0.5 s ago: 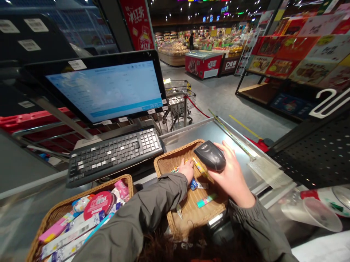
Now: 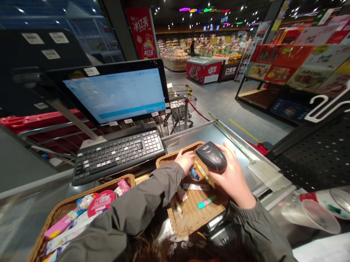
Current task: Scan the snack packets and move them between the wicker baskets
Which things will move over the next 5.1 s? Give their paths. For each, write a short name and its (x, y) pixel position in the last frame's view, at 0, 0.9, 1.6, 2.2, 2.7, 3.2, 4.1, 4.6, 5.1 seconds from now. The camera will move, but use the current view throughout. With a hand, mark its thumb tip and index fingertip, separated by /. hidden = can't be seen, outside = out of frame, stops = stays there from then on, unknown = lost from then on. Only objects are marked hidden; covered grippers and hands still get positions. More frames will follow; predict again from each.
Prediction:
black handheld barcode scanner: (212, 156) (152, 216) (124, 228) (117, 220) (115, 221) (157, 193) (217, 159) (219, 152) (215, 152)
blue snack packet: (194, 173) (123, 172) (119, 170) (112, 182) (100, 201) (91, 207) (77, 217) stops
left hand: (189, 173)/(192, 169) (94, 190)/(97, 184) (79, 193)/(83, 185) (73, 209)/(74, 202) (54, 239)/(63, 229) (91, 232)/(98, 214) (195, 173)/(197, 170) (202, 170)/(203, 168) (199, 169)/(201, 169)
right hand: (209, 167)/(211, 150) (158, 229)/(146, 210) (132, 244)/(118, 222) (126, 239)/(115, 218) (123, 241)/(114, 220) (160, 209)/(156, 187) (218, 171)/(217, 155) (219, 162)/(218, 150) (216, 162)/(215, 151)

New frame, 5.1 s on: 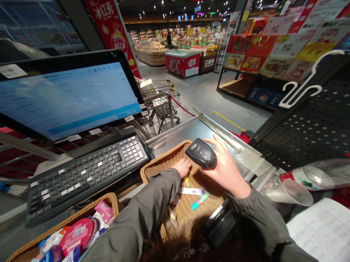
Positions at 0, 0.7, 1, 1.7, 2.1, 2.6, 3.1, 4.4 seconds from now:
black handheld barcode scanner: (201, 154) (203, 156) (203, 156) (205, 160) (185, 175) (127, 216) (104, 240) outside
yellow candy stick packet: (187, 182) (187, 182) (195, 182) (169, 185) (121, 188) (3, 260) outside outside
left hand: (189, 169)/(191, 168) (189, 180)/(188, 173) (190, 178)/(195, 174) unknown
right hand: (203, 165)/(200, 153) (204, 167)/(202, 154) (204, 167)/(202, 154) (206, 173)/(203, 156) (190, 190)/(185, 174) (138, 232)/(126, 214) (116, 255)/(100, 236) outside/(95, 260)

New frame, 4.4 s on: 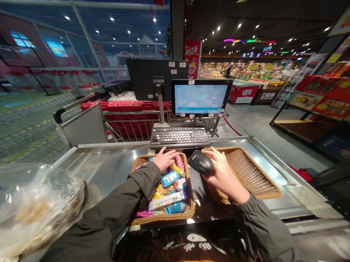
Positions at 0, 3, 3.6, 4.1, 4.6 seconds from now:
black handheld barcode scanner: (201, 162) (256, 145) (260, 145) (267, 146) (240, 152)
orange striped lollipop: (236, 158) (236, 158) (244, 159) (243, 137) (213, 130)
left hand: (172, 162)/(172, 166) (223, 174)/(219, 170) (232, 170)/(231, 167) (215, 133)/(214, 136) (191, 120)/(190, 125)
right hand: (208, 174)/(201, 161) (257, 154)/(256, 145) (261, 154)/(260, 144) (266, 154)/(269, 143) (244, 160)/(239, 150)

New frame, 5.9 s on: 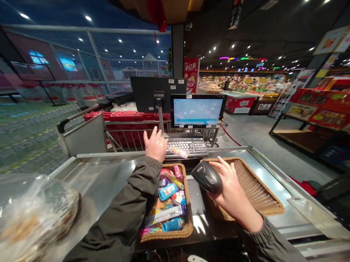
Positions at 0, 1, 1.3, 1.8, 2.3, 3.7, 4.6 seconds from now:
black handheld barcode scanner: (207, 177) (193, 186) (192, 185) (231, 174) (267, 174) (274, 168) (224, 159)
orange striped lollipop: (179, 152) (157, 199) (159, 205) stops
white stick packet with blue end: (231, 200) (231, 200) (231, 200) (231, 200) (231, 200) (239, 148) (196, 140)
left hand: (167, 139)/(167, 144) (147, 180)/(148, 184) (144, 190)/(146, 192) (184, 182)/(184, 178) (227, 189)/(229, 184) (231, 153)/(230, 155) (192, 145)/(191, 148)
right hand: (214, 188)/(206, 175) (200, 198)/(192, 185) (199, 197)/(191, 184) (232, 185)/(229, 170) (265, 184)/(266, 169) (271, 175)/(275, 162) (230, 169)/(224, 157)

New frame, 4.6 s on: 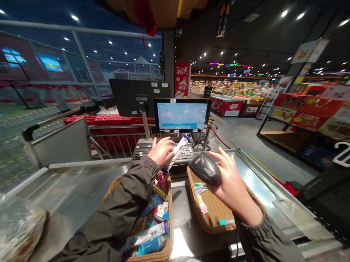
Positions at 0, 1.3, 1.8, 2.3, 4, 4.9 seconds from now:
black handheld barcode scanner: (205, 168) (188, 178) (175, 188) (174, 191) (246, 172) (247, 171)
white stick packet with blue end: (178, 148) (156, 167) (139, 207) hidden hidden hidden
left hand: (174, 152)/(173, 157) (148, 173)/(147, 176) (127, 214)/(128, 214) (128, 217)/(129, 217) (212, 207)/(213, 207) (204, 189)/(206, 189)
right hand: (211, 180)/(205, 166) (194, 190)/(188, 178) (181, 200)/(175, 188) (179, 204)/(173, 191) (247, 181)/(245, 169) (248, 180)/(247, 169)

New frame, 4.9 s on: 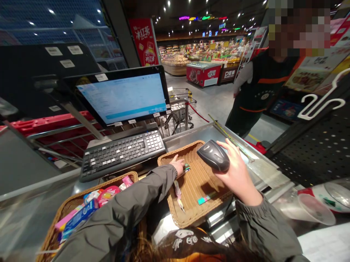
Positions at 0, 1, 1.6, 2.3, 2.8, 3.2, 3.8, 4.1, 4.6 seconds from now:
black handheld barcode scanner: (213, 156) (210, 156) (205, 159) (149, 188) (124, 202) (110, 203) (105, 207) (109, 211) (121, 203)
pink and yellow lollipop packet: (178, 190) (183, 183) (173, 155) (108, 166) (79, 181) (70, 188) (61, 203) (74, 220) (103, 251)
left hand: (181, 175)/(184, 174) (190, 171)/(191, 170) (161, 151)/(163, 154) (99, 164)/(105, 168) (73, 178)/(80, 181) (65, 186)/(73, 187) (52, 201)/(62, 200) (60, 217)/(70, 217) (88, 242)/(100, 243)
right hand: (215, 167)/(213, 155) (211, 167)/(209, 152) (207, 170)/(204, 152) (157, 199)/(145, 184) (136, 214)/(119, 198) (121, 218)/(109, 200) (118, 223)/(101, 204) (120, 226)/(108, 210) (130, 219)/(121, 202)

